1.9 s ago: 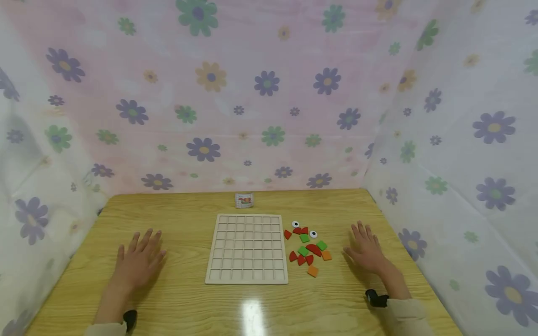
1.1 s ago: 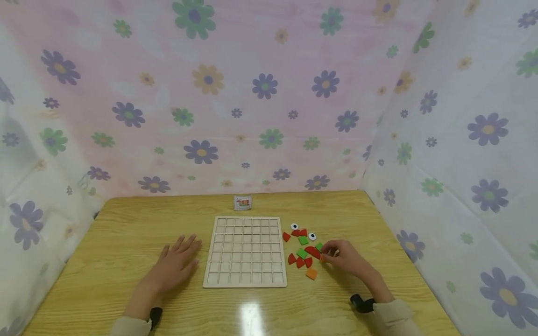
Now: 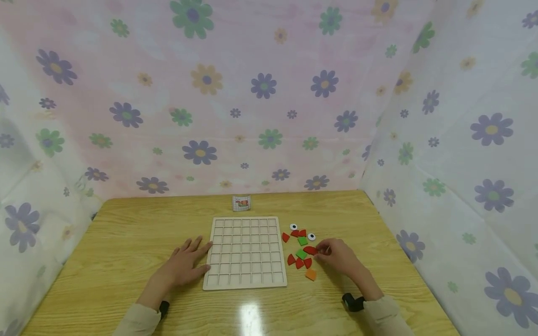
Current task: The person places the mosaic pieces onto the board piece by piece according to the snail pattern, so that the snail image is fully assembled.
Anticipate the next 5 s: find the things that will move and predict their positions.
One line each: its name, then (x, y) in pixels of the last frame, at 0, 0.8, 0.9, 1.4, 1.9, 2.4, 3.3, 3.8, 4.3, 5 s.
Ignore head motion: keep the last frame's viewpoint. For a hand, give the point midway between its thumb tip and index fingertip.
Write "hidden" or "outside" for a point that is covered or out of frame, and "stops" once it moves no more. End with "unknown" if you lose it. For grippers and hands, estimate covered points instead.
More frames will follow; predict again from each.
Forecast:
red quarter-circle mosaic piece: (314, 252) (312, 251) (312, 251) (312, 252) (306, 251) (306, 250) (306, 250) (302, 246) (288, 244) (278, 246)
red quarter-circle mosaic piece: (308, 249) (306, 249) (306, 248) (304, 248) (295, 247) (295, 247) (295, 247) (295, 247) hidden hidden
right hand: (320, 255) (319, 253) (319, 253) (319, 255) (313, 252) (311, 252) (312, 252) (308, 249) (295, 247) (284, 247)

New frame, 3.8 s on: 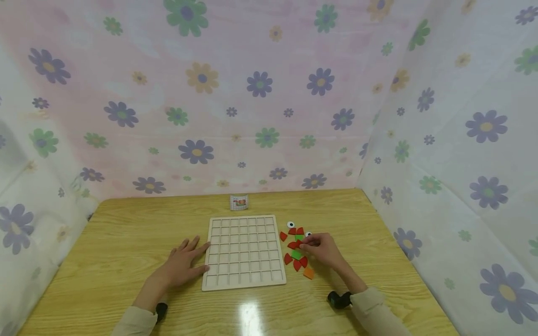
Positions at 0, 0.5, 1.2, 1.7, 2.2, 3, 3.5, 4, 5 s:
red quarter-circle mosaic piece: (299, 245) (286, 243) (276, 245) (271, 241) (268, 239) (265, 237) stops
right hand: (306, 247) (293, 246) (282, 246) (277, 243) (275, 241) (270, 238) stops

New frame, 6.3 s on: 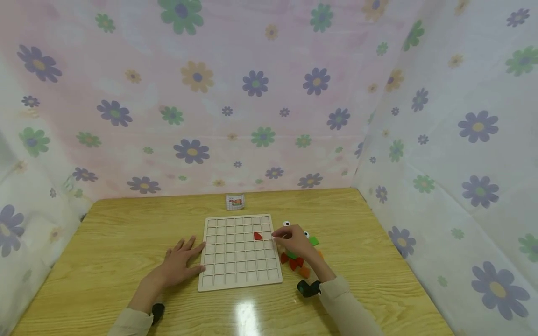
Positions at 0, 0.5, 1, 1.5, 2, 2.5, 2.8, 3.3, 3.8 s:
orange square mosaic piece: (319, 255) (319, 255) (319, 255) (318, 256) (318, 256) (317, 256) (313, 258) (308, 255) (303, 251)
right hand: (278, 238) (298, 250) (323, 256) (324, 258) (324, 259) (323, 258) (319, 258) (314, 254) (309, 250)

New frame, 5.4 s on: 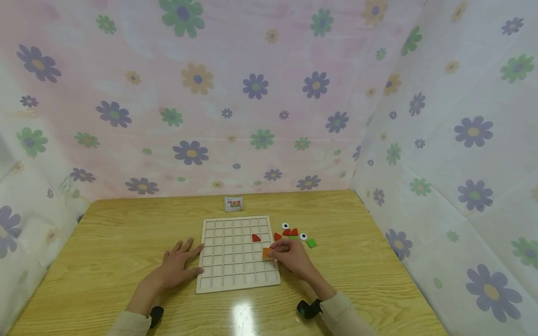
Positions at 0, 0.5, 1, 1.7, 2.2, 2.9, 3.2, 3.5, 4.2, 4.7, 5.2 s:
orange square mosaic piece: (267, 254) (260, 245) (253, 239) (249, 238) stops
right hand: (274, 253) (266, 243) (260, 237) (254, 235) (253, 237) (253, 237) (253, 237) (253, 237) (253, 237) (255, 235) (269, 236)

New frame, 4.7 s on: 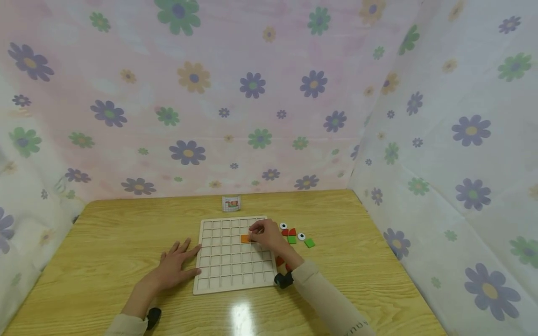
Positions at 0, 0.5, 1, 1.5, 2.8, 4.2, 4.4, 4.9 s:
right hand: (253, 235) (267, 236) (290, 232) (298, 229) (298, 233) (301, 233) (300, 232) (292, 235)

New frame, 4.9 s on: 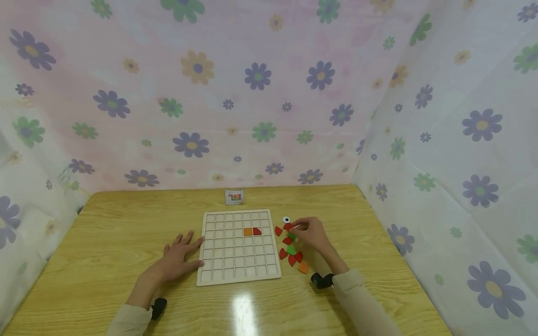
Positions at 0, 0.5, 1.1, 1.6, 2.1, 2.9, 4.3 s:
red quarter-circle mosaic piece: (292, 228) (276, 235) (266, 239) (262, 240) (260, 239) stops
right hand: (295, 230) (282, 239) (270, 239) (267, 240) stops

